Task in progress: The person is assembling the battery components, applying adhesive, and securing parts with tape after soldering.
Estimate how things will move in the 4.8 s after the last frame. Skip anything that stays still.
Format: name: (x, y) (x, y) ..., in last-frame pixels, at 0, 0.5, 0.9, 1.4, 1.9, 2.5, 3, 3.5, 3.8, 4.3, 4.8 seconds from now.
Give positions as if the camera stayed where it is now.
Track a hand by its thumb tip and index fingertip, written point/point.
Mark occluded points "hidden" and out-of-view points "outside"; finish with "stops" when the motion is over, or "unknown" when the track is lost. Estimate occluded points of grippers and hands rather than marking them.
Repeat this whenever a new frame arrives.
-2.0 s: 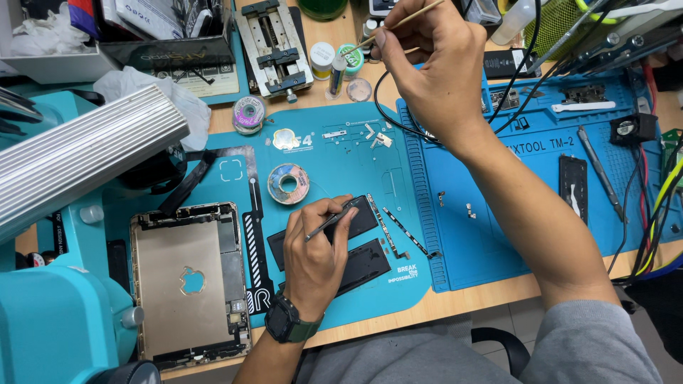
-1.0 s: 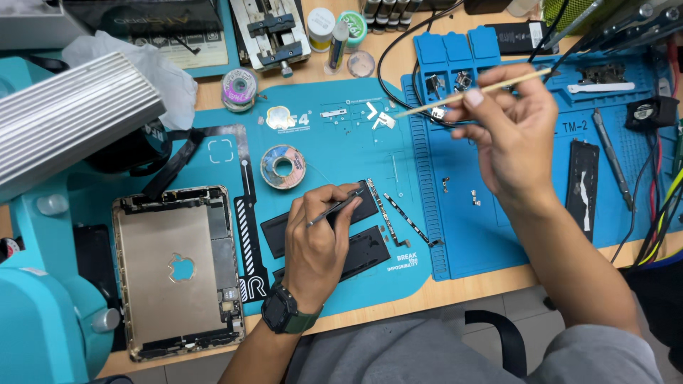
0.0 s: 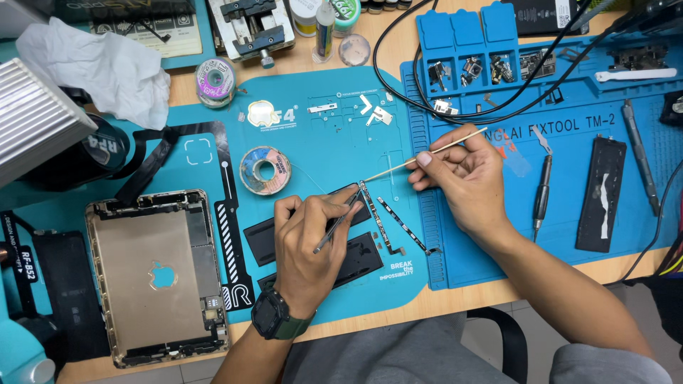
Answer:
thin wooden stick: (426, 155) (424, 156) (423, 157) (423, 156) (425, 158) (424, 158) (423, 157) (487, 130) (487, 130) (456, 165) (456, 165)
metal tweezers: (337, 222) (337, 221) (337, 222) (336, 222) (336, 223) (336, 222) (336, 221) (333, 218) (283, 213) (288, 222) (448, 185)
left hand: (355, 210)/(347, 219) (355, 209)/(347, 216) (356, 208)/(346, 217) (354, 208)/(347, 217) (353, 208)/(346, 219) (354, 208)/(345, 219) (354, 208)/(345, 219) (355, 212)/(343, 216) (320, 208)/(304, 211) (317, 225)/(309, 230) (505, 217)/(467, 201)
right hand: (420, 158)/(432, 152) (420, 160)/(431, 152) (418, 161)/(430, 153) (418, 161)/(430, 154) (418, 164)/(431, 156) (418, 164)/(430, 157) (417, 161)/(430, 154) (487, 136)/(485, 118) (489, 161)/(480, 140) (628, 133)/(593, 163) outside/(601, 199)

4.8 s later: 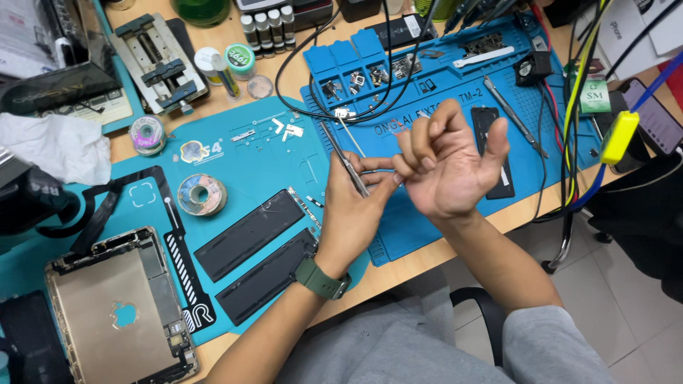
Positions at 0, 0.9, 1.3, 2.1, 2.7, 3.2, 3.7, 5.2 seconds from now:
metal tweezers: (347, 165) (347, 195) (254, 211) (245, 209) (255, 217) (231, 225) (182, 223) (252, 182)
left hand: (397, 178)/(366, 174) (395, 207)/(359, 210) (301, 222)/(270, 214) (260, 204)/(235, 206) (277, 210)/(251, 202) (274, 216)/(239, 216) (222, 238)/(220, 243) (267, 196)/(256, 211)
right hand: (510, 130)/(441, 139) (411, 201)/(402, 198) (397, 163)/(398, 163) outside unknown

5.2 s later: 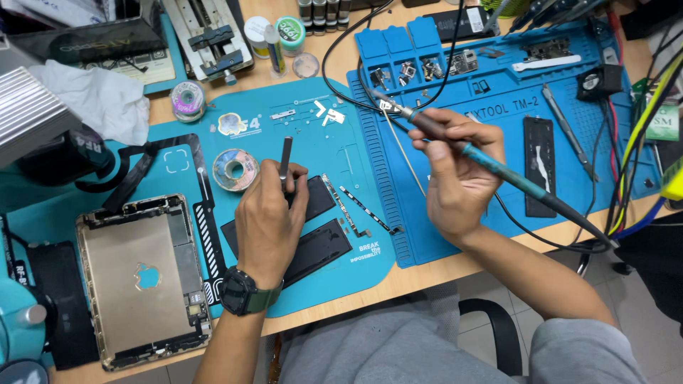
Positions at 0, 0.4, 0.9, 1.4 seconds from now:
metal tweezers: (286, 165) (298, 169) (310, 166) (313, 165)
soldering iron with teal handle: (470, 150) (417, 159) (411, 155) (409, 155)
left hand: (298, 182)/(287, 196) (302, 184)/(298, 189) (309, 178)/(303, 192) (309, 180)/(305, 189)
right hand: (436, 146)/(454, 140) (389, 162)/(395, 158) (377, 161)/(383, 159) (374, 162)/(381, 160)

